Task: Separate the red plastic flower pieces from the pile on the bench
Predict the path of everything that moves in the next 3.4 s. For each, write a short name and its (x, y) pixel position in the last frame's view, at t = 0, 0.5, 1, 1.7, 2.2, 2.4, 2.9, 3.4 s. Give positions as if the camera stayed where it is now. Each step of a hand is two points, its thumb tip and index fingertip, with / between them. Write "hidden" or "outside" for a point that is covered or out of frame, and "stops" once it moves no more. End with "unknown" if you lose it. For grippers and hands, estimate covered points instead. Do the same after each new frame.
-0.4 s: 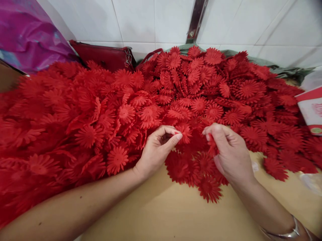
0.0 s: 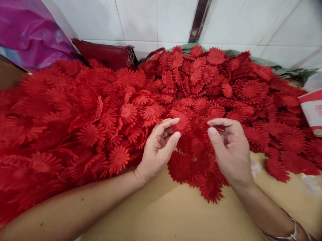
stack of red plastic flowers: (181, 123) (188, 136) (186, 139) (187, 133) (184, 130) (184, 130) (184, 131) (187, 133)
red plastic flower piece: hidden hidden hidden (210, 126) (212, 133) (211, 133) (210, 130) hidden
left hand: (181, 134)/(181, 121) (191, 142)/(182, 133) (192, 141)/(178, 137) (185, 137)/(179, 133) (177, 132)/(186, 129) (178, 133)/(185, 129) (182, 134)/(178, 128) (190, 139)/(181, 128)
right hand: (210, 128)/(212, 124) (189, 143)/(195, 129) (190, 142)/(190, 142) (214, 125)/(213, 129) (239, 115)/(212, 118) (205, 129)/(210, 118) (203, 133)/(206, 120) (192, 140)/(191, 140)

